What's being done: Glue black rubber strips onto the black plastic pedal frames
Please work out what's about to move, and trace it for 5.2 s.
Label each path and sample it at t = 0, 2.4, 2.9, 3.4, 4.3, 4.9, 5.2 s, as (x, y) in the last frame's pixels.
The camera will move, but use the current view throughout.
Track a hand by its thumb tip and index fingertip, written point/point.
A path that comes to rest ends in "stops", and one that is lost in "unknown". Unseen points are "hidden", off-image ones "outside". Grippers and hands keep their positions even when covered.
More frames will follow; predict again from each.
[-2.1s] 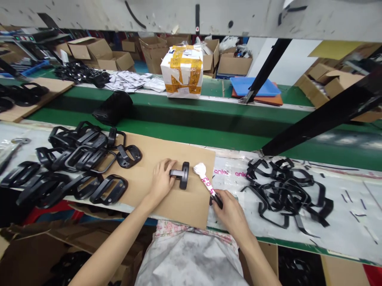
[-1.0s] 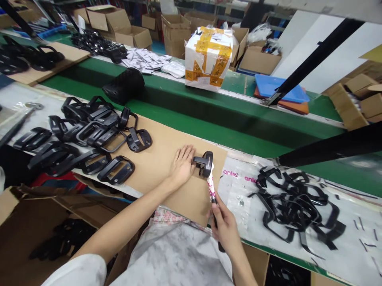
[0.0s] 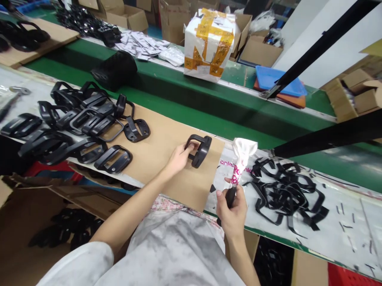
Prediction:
hammer with white taped head: (236, 176) hidden (219, 176) (221, 176) (228, 175) stops
black plastic pedal frame: (199, 150) (205, 155) (204, 155) (198, 171) (213, 194) (225, 211) (220, 210)
left hand: (194, 144)/(200, 147) (193, 153)/(198, 142) (193, 153)/(198, 143) (208, 163)/(208, 154) (208, 168)/(205, 184) (213, 187)/(211, 198) (209, 193)/(207, 196)

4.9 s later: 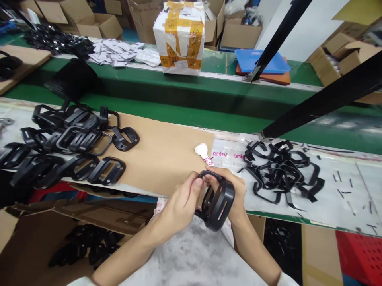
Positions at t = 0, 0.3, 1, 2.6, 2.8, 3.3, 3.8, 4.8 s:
black plastic pedal frame: (215, 200) (212, 201) (212, 181) hidden (209, 175) (212, 169) (204, 169) (163, 159)
left hand: (200, 179)/(201, 190) (200, 186)/(199, 190) (199, 194)/(199, 184) (192, 176)/(192, 169) (195, 175)/(194, 165) (192, 174)/(194, 165) (186, 172)/(191, 166) (124, 134)/(121, 144)
right hand: (208, 175)/(206, 168) (205, 178)/(203, 171) (214, 163)/(211, 155) unknown

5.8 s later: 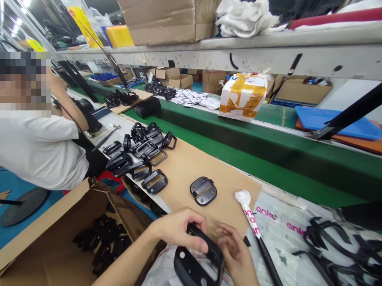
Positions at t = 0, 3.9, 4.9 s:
black plastic pedal frame: (199, 261) (228, 209) (231, 212)
left hand: (210, 252)/(200, 238) (226, 203)/(225, 199) (229, 210)/(224, 201)
right hand: (220, 237)/(219, 226) (237, 235)/(226, 227) (235, 234)/(223, 225)

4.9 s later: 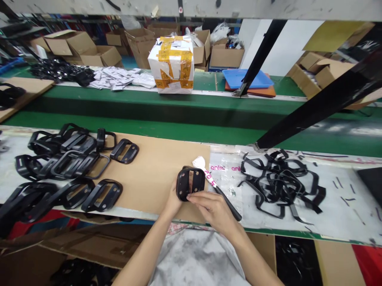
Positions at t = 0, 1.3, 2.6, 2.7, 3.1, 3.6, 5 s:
black plastic pedal frame: (190, 184) (203, 203) (200, 216) (201, 214) (201, 214) (199, 214) (205, 213)
left hand: (190, 183)/(186, 176) (200, 191)/(203, 189) (192, 189)/(193, 200) (194, 191)/(197, 199) (195, 193)/(197, 197) (189, 189)/(193, 201) (197, 192)/(198, 202)
right hand: (196, 201)/(184, 199) (208, 190)/(202, 182) (201, 197)/(195, 192) (202, 196)/(196, 191) (202, 195)/(197, 190) (204, 196)/(196, 192) (211, 192)/(202, 195)

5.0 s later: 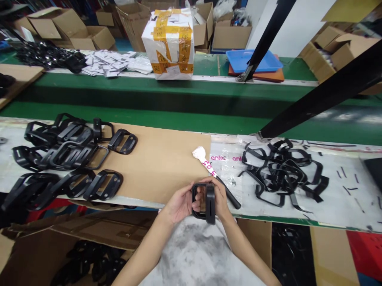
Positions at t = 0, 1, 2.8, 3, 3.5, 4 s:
black plastic pedal frame: (204, 202) (207, 202) (200, 219) (199, 216) (199, 209) (183, 166)
left hand: (196, 182)/(198, 191) (197, 181)/(195, 194) (197, 211)/(193, 214) (197, 208)/(196, 210) (191, 201)/(189, 207) (175, 161)/(175, 162)
right hand: (210, 181)/(202, 185) (210, 181)/(203, 186) (207, 206)/(195, 200) (207, 206)/(195, 200) (205, 197)/(198, 192) (216, 183)/(213, 171)

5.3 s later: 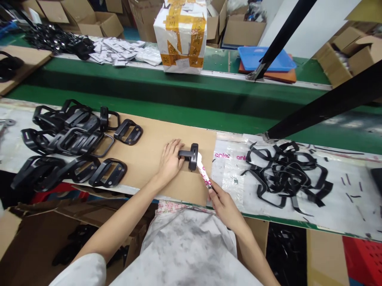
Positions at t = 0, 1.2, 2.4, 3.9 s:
hammer with white taped head: (208, 184) hidden (220, 172) (214, 171)
black plastic pedal frame: (190, 156) (192, 157) (201, 161) (200, 167)
left hand: (182, 155)/(184, 145) (182, 157)/(184, 146) (195, 164)/(194, 164) (198, 175)/(197, 173)

